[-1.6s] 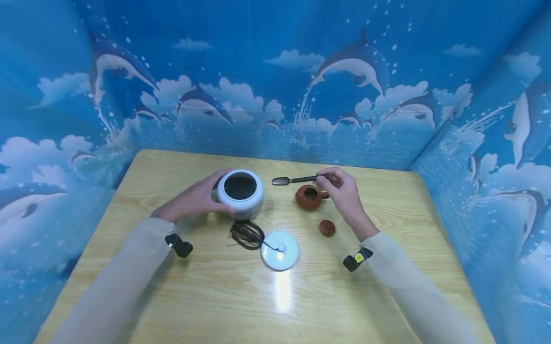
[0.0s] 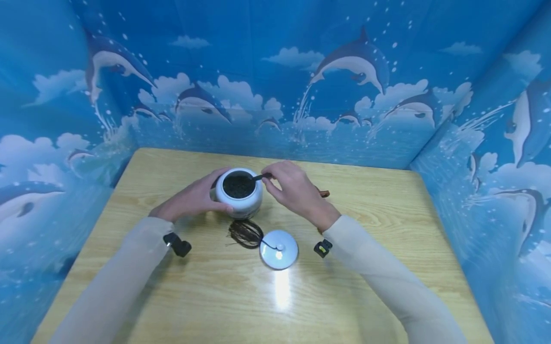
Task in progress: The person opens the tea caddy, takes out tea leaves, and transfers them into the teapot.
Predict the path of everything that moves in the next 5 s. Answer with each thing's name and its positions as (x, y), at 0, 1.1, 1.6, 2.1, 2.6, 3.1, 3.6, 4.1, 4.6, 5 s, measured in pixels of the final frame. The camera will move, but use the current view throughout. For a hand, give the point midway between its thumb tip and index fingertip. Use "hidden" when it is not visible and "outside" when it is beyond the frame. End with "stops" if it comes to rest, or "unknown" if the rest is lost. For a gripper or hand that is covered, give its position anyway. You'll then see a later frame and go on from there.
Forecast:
dark wooden tea scoop: (257, 178) (254, 180) (257, 182) (262, 179) (269, 176) (279, 173) (303, 170) (327, 173) (334, 183) (336, 190)
right hand: (261, 178) (255, 179) (260, 178) (269, 173) (279, 170) (295, 167) (320, 166) (345, 169) (350, 180) (351, 187)

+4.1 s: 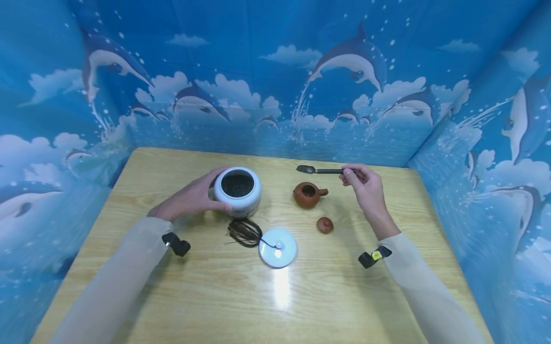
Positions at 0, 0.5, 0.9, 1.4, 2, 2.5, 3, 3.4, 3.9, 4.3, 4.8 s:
dark wooden tea scoop: (325, 171) (332, 182) (335, 188) (333, 189) (329, 186) (329, 185) (334, 186) (340, 188) (356, 186) (367, 190) (369, 194)
right hand: (343, 168) (348, 179) (350, 185) (346, 185) (339, 181) (340, 181) (349, 182) (355, 185) (371, 188) (382, 194) (383, 197)

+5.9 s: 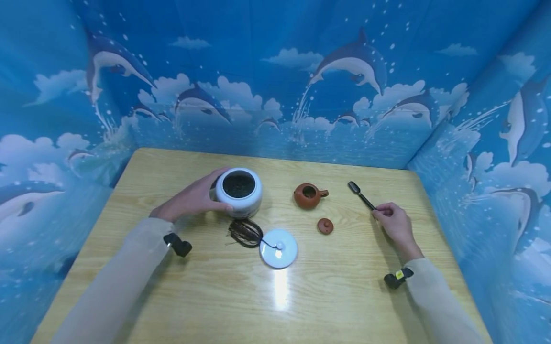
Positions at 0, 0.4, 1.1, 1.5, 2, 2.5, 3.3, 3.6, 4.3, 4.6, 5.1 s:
small brown clay teapot lid: (325, 226) (325, 226) (325, 226) (325, 226) (325, 226) (325, 226) (325, 226) (325, 226) (325, 226) (325, 223) (327, 200)
right hand: (375, 209) (375, 212) (379, 195) (372, 191) (358, 191) (344, 197) (324, 215) (322, 220) (323, 223) (324, 221) (325, 199)

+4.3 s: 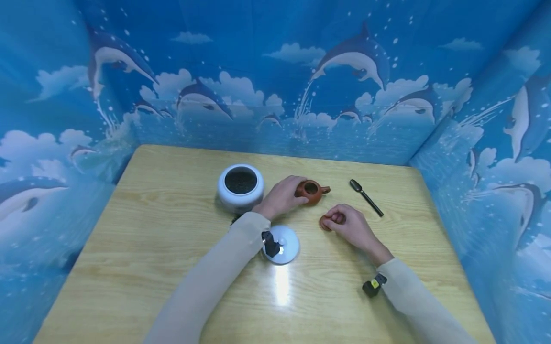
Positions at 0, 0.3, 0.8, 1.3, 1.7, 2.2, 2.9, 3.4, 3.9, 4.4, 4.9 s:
small brown clay teapot lid: (326, 223) (327, 220) (329, 197) (318, 189) (314, 188) (311, 187) stops
left hand: (308, 189) (307, 189) (307, 188) (307, 188) (307, 188) (306, 188) (307, 185) (310, 169) (280, 158) (249, 166) (237, 179)
right hand: (325, 220) (326, 217) (327, 195) (316, 186) (311, 184) (308, 185) (312, 175) (317, 162) (304, 178) (290, 202) (282, 229)

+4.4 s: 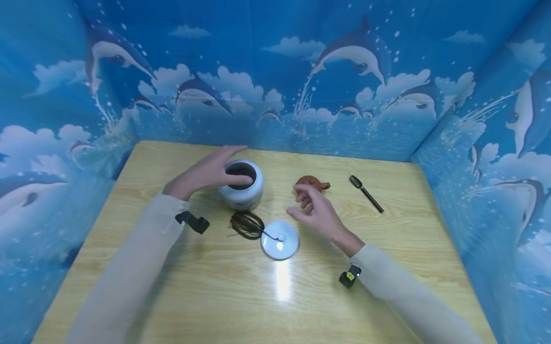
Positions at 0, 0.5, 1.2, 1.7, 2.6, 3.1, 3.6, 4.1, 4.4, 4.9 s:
white ceramic caddy lid with tassel: (280, 240) (280, 240) (279, 240) (278, 240) (281, 225) (274, 207) (267, 190) (257, 192) (252, 182) (246, 172)
left hand: (249, 163) (237, 175) stops
right hand: (290, 199) (282, 226) (279, 238) (278, 240) (281, 225) (276, 206) (267, 193) (255, 192) (252, 179) (246, 170)

